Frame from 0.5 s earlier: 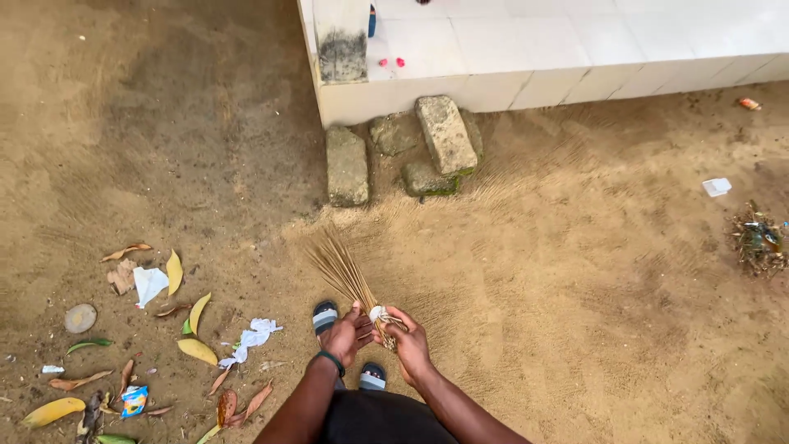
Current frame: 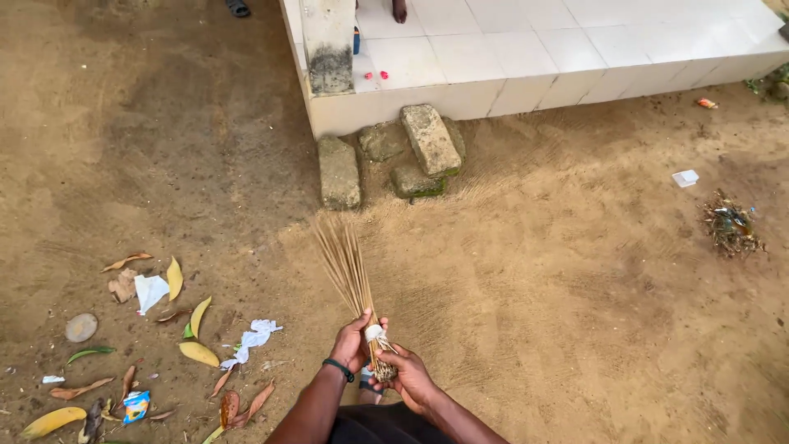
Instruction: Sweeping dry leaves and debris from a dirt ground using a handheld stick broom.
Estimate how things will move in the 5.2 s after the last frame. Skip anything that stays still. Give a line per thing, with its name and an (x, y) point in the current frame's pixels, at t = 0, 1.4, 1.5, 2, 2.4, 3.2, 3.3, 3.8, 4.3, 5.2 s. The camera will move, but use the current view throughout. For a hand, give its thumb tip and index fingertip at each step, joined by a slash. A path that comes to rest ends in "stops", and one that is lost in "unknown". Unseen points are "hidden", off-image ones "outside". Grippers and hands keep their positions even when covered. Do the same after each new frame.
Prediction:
straw stick broom: (359, 294) outside outside outside outside outside outside outside outside outside
left hand: (366, 308)/(379, 316) outside outside outside outside outside outside outside outside outside
right hand: (382, 351)/(374, 346) outside outside outside outside outside outside outside outside outside

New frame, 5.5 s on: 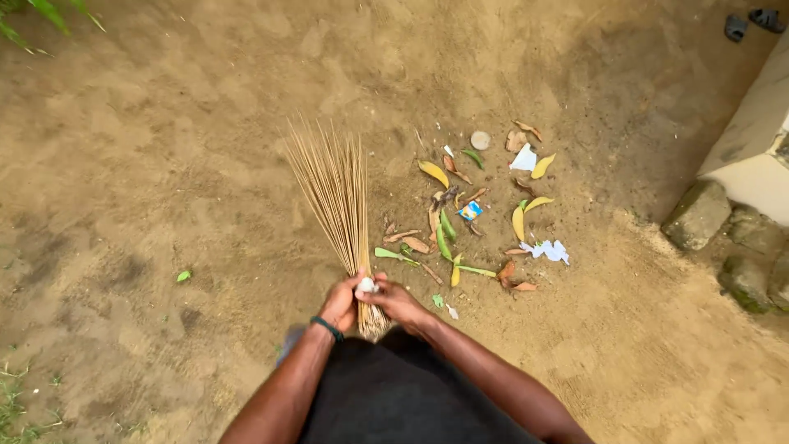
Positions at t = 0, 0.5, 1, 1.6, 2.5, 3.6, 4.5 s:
straw stick broom: (350, 234) (347, 121) (381, 26) outside outside outside outside
left hand: (360, 268)/(383, 278) (353, 164)/(362, 168) (378, 74)/(380, 81) outside outside outside outside
right hand: (360, 291)/(357, 291) (343, 163)/(358, 184) (363, 57)/(369, 81) outside outside outside outside

